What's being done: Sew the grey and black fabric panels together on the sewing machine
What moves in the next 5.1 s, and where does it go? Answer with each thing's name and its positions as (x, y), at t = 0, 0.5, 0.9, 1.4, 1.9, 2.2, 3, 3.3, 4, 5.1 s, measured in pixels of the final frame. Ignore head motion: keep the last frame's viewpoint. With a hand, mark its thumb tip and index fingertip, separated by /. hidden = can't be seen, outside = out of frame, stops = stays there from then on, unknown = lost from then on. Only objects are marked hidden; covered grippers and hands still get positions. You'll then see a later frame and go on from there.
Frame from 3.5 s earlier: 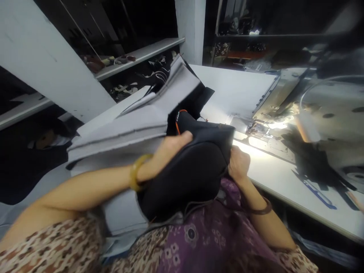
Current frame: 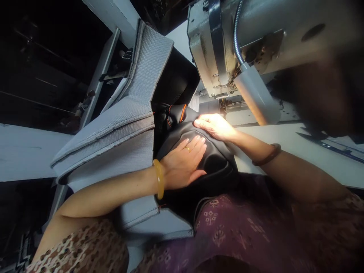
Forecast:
grey and black fabric seat cover: (151, 148) (151, 146) (149, 144) (150, 144) (154, 146) (142, 152) (152, 143) (151, 144) (149, 136) (152, 131)
left hand: (206, 172)/(207, 148) (206, 173)/(215, 155) (205, 172)/(212, 151) (203, 175)/(212, 162) (183, 145)/(186, 137) (171, 134)/(163, 144) (174, 119)/(165, 129) (167, 131)/(161, 148) (175, 113)/(163, 126) (191, 113)/(178, 116)
right hand: (192, 122)/(204, 129) (192, 120)/(201, 128) (196, 122)/(210, 132) (198, 121)/(212, 131) (200, 121)/(210, 130) (186, 161)/(176, 141) (193, 169)/(199, 161) (195, 170)/(210, 169) (182, 167)/(167, 141) (185, 165)/(173, 142)

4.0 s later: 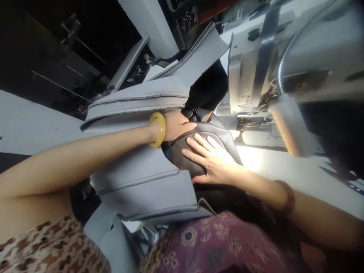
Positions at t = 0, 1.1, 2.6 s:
left hand: (195, 123)/(180, 134) (208, 125)/(195, 126) (182, 130)/(172, 141)
right hand: (191, 178)/(181, 148) (194, 176)/(185, 150) (194, 180)/(184, 156)

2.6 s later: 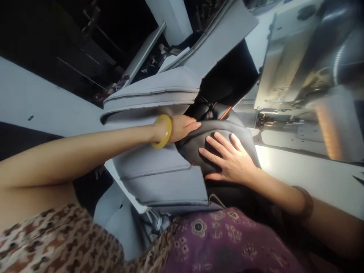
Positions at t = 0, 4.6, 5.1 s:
grey and black fabric seat cover: (179, 133) (140, 125) (130, 123)
right hand: (206, 175)/(199, 150) (173, 182)/(168, 180) (164, 161)/(164, 149)

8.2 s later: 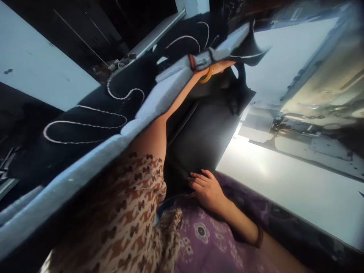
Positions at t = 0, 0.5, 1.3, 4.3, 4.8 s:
grey and black fabric seat cover: (154, 114) (143, 112) (137, 128) (166, 32) (186, 70)
right hand: (193, 187)/(187, 186) (199, 188)/(192, 186) (187, 188)/(184, 171) (206, 40)/(200, 61) unknown

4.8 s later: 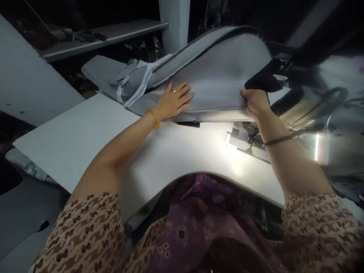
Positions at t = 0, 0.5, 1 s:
grey and black fabric seat cover: (199, 80) (209, 50) (193, 29)
left hand: (187, 109)/(194, 98) (165, 106)/(157, 88) (147, 92)/(162, 81)

